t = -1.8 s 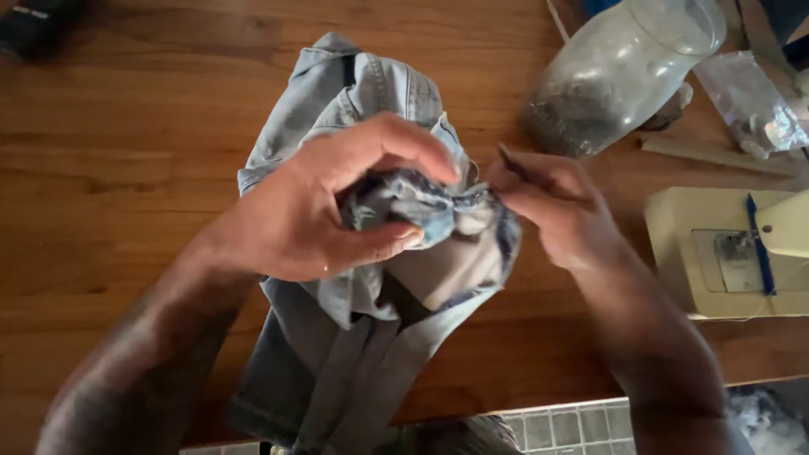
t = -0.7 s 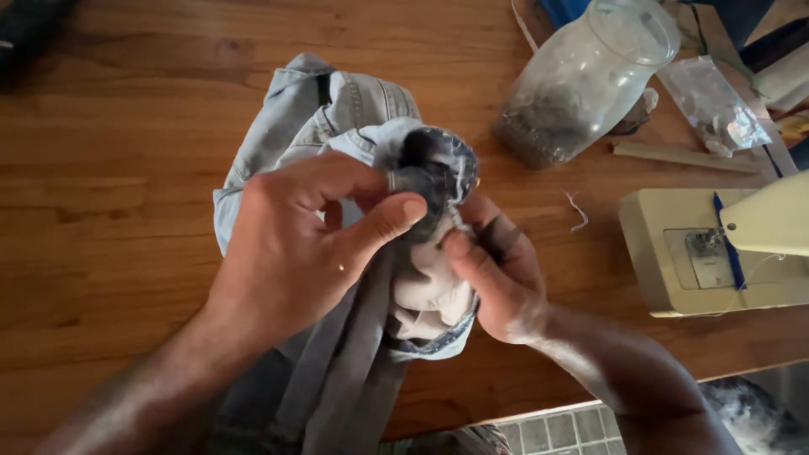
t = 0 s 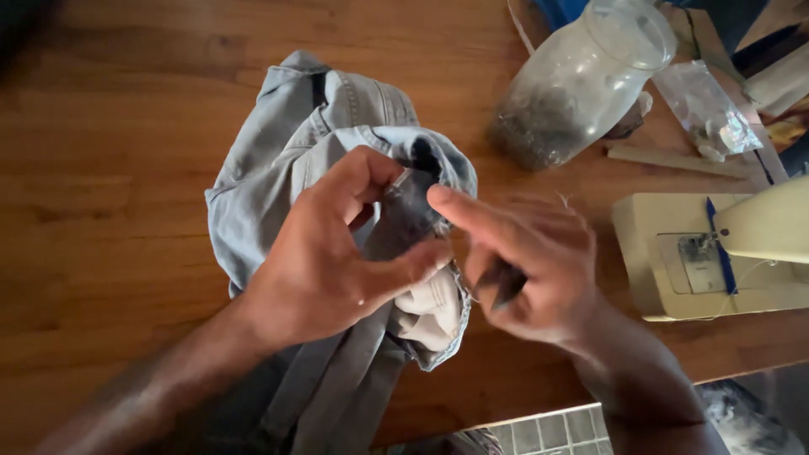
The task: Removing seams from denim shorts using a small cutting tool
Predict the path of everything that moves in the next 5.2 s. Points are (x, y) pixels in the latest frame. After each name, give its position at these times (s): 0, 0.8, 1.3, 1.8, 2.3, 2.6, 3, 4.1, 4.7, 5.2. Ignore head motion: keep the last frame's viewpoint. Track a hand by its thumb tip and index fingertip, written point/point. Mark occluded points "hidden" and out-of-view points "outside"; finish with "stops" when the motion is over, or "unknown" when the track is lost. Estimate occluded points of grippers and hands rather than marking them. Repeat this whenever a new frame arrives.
light blue denim shorts: (348, 221) (334, 211) (323, 215) (328, 210) (327, 207) (327, 213) (327, 212) (331, 223) (321, 222) (316, 220)
blue-handled thread snips: (508, 284) (519, 223) (493, 247) (493, 253) (481, 249) (474, 244) (480, 242) (503, 238) (497, 213) (526, 249)
left hand: (442, 255)/(415, 209) (431, 240)/(403, 207) (442, 245)/(415, 201) (441, 245)/(408, 200) (433, 240)/(407, 202) (438, 245)/(417, 206) (433, 240)/(410, 199) (435, 235)/(374, 250) (427, 235)/(368, 259) (412, 225)/(416, 233)
right hand: (469, 257)/(452, 207) (538, 248)/(505, 190) (469, 250)/(493, 222) (469, 247)/(490, 227) (459, 241)/(482, 228) (453, 242)/(476, 228) (456, 238)/(479, 228) (462, 225)/(468, 238) (475, 228)/(496, 251) (479, 236)/(487, 252)

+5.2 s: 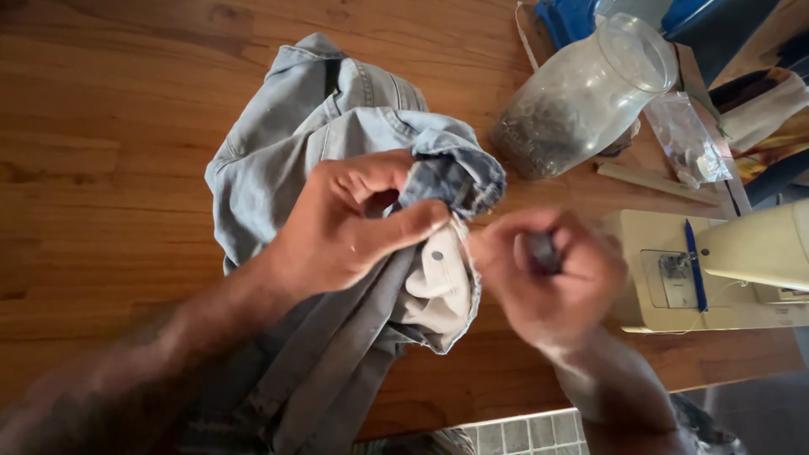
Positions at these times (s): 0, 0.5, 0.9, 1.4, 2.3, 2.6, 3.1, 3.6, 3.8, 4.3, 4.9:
blue-handled thread snips: (541, 250) (522, 228) (518, 233) (515, 273) (493, 277) (491, 276) (490, 279) (499, 268) (527, 231) (515, 213) (524, 247)
left hand: (438, 216)/(438, 225) (444, 219)/(449, 230) (436, 222)/(444, 227) (450, 202)/(404, 230) (459, 221)/(437, 240) (458, 226)/(416, 245) (458, 233)/(446, 230) (457, 220)/(455, 219) (457, 220)/(452, 225) (450, 218)/(445, 237) (455, 233)/(453, 212)
right hand: (496, 234)/(500, 251) (473, 236)/(504, 258) (483, 233)/(495, 254) (522, 287)/(486, 301) (513, 257)/(485, 316) (507, 256)/(494, 317) (495, 258)/(500, 314) (508, 247)/(512, 304) (502, 246)/(503, 269) (477, 217)/(500, 252) (476, 235)/(498, 281)

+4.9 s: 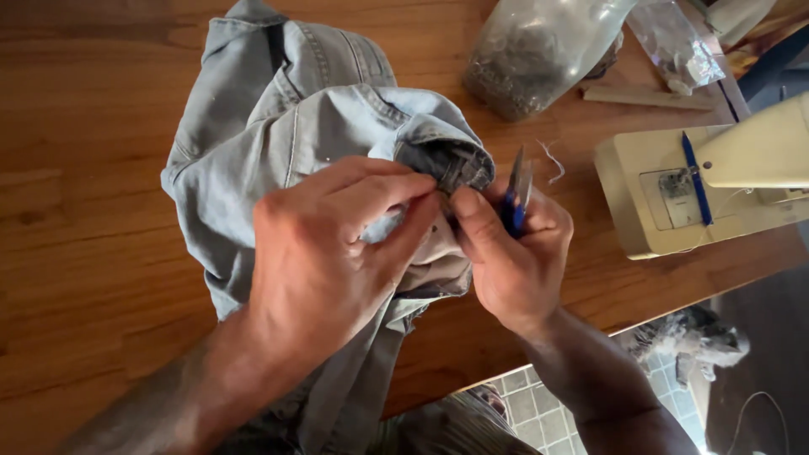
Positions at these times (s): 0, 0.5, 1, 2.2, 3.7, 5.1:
blue-handled thread snips: (516, 200) (521, 200) (526, 185) (541, 201) (504, 154) (450, 220)
left hand: (438, 200)/(431, 178) (432, 204)/(422, 208) (463, 230)/(425, 199) (448, 211)/(438, 196) (435, 206)/(434, 196) (432, 213)/(428, 199)
right hand: (462, 196)/(493, 241) (470, 204)/(492, 233) (482, 194)/(513, 234) (492, 202)/(522, 252) (498, 186)/(475, 193) (450, 234)/(459, 274)

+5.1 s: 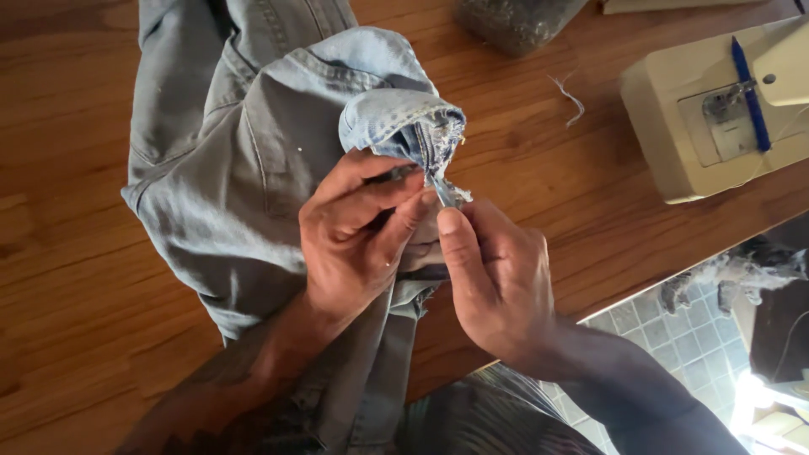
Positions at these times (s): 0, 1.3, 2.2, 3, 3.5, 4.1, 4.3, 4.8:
light blue denim shorts: (284, 183) (284, 179) (298, 190) (296, 181) (287, 183) (263, 195) (246, 196) (247, 185)
blue-handled thread snips: (447, 202) (513, 209) (552, 143) (530, 126) (549, 152) (572, 155) (557, 122) (566, 75)
left hand: (428, 195)/(421, 180) (426, 195)/(415, 181) (432, 199)/(429, 212) (443, 186)/(427, 203) (463, 207)/(445, 202) (410, 245)/(365, 254) (397, 230)/(393, 252) (414, 208)/(291, 156)
right hand: (449, 220)/(466, 262) (475, 216)/(495, 240) (495, 150)/(505, 177) (509, 140)/(533, 196) (505, 167)/(512, 196) (514, 169)/(515, 194) (506, 147)/(500, 139) (506, 112)/(507, 117)

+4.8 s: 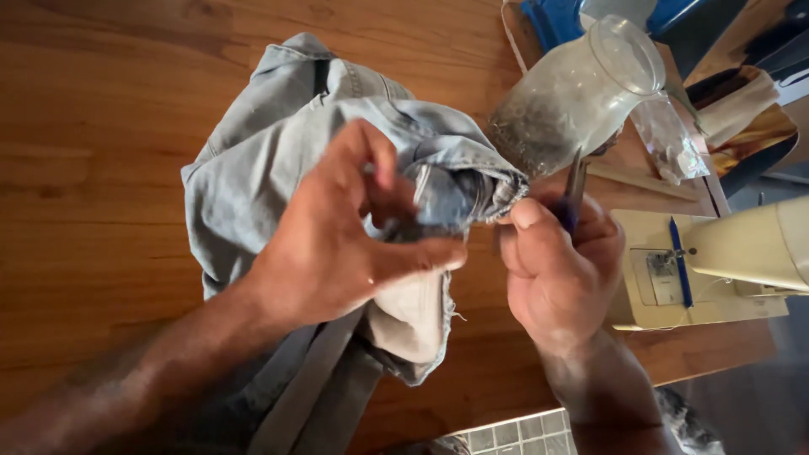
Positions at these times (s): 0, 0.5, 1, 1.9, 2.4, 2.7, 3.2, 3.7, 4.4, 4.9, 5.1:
light blue denim shorts: (331, 202) (331, 209) (323, 208) (318, 227) (317, 233) (314, 236) (319, 241) (316, 240) stops
blue-handled thread snips: (571, 200) (542, 213) (469, 237) (468, 246) (465, 243) (469, 245) (460, 256) (460, 256) (459, 264) (454, 262) (451, 262)
left hand: (455, 254)/(389, 190) (437, 238)/(468, 179) (435, 228)/(465, 158) (425, 248)/(460, 201) (406, 249)/(469, 194) (416, 254)/(448, 176) (427, 267)/(464, 202) (425, 272)/(463, 204) (418, 268)/(460, 204) (418, 273)/(461, 209) (413, 273)/(459, 208)
right hand: (526, 211)/(525, 215) (507, 221)/(493, 234) (480, 241)/(465, 283) (473, 251)/(483, 292) (475, 255)/(485, 296) (482, 256)/(490, 298) (470, 256)/(475, 297) (473, 257)/(480, 294) (472, 271)/(497, 329) (467, 267)/(481, 320) (463, 268)/(483, 325)

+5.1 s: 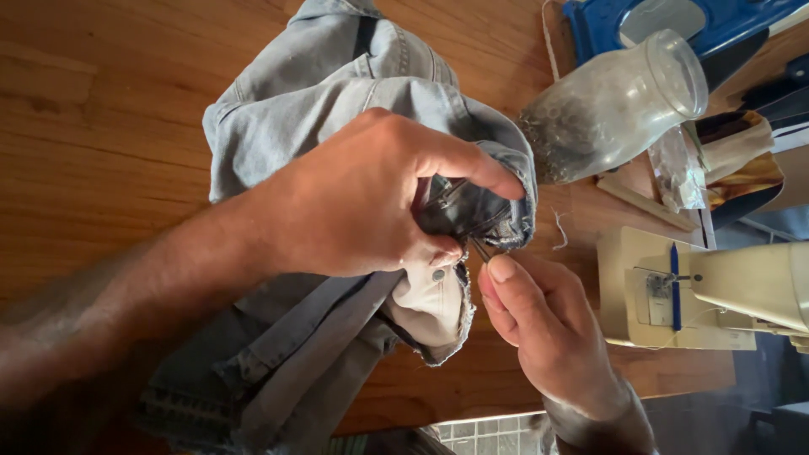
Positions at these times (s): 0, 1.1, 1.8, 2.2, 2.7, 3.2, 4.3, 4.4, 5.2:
blue-handled thread snips: (482, 253) (472, 251) (478, 255) (483, 258) (485, 254) (476, 252) (466, 254) stops
left hand: (450, 258)/(515, 196) (445, 252)/(505, 198) (466, 255)/(506, 211) (454, 254)/(513, 192) (450, 249)/(520, 195) (443, 255)/(521, 205) (425, 266)/(511, 218) (432, 265)/(510, 218) (427, 271)/(502, 212)
right hand: (497, 260)/(504, 322) (490, 259)/(492, 296) (467, 268)/(498, 310) (497, 271)/(495, 309) (499, 253)/(493, 302) (489, 258)/(491, 304) (477, 256)/(478, 305) (474, 256)/(476, 301) (478, 259)/(479, 298)

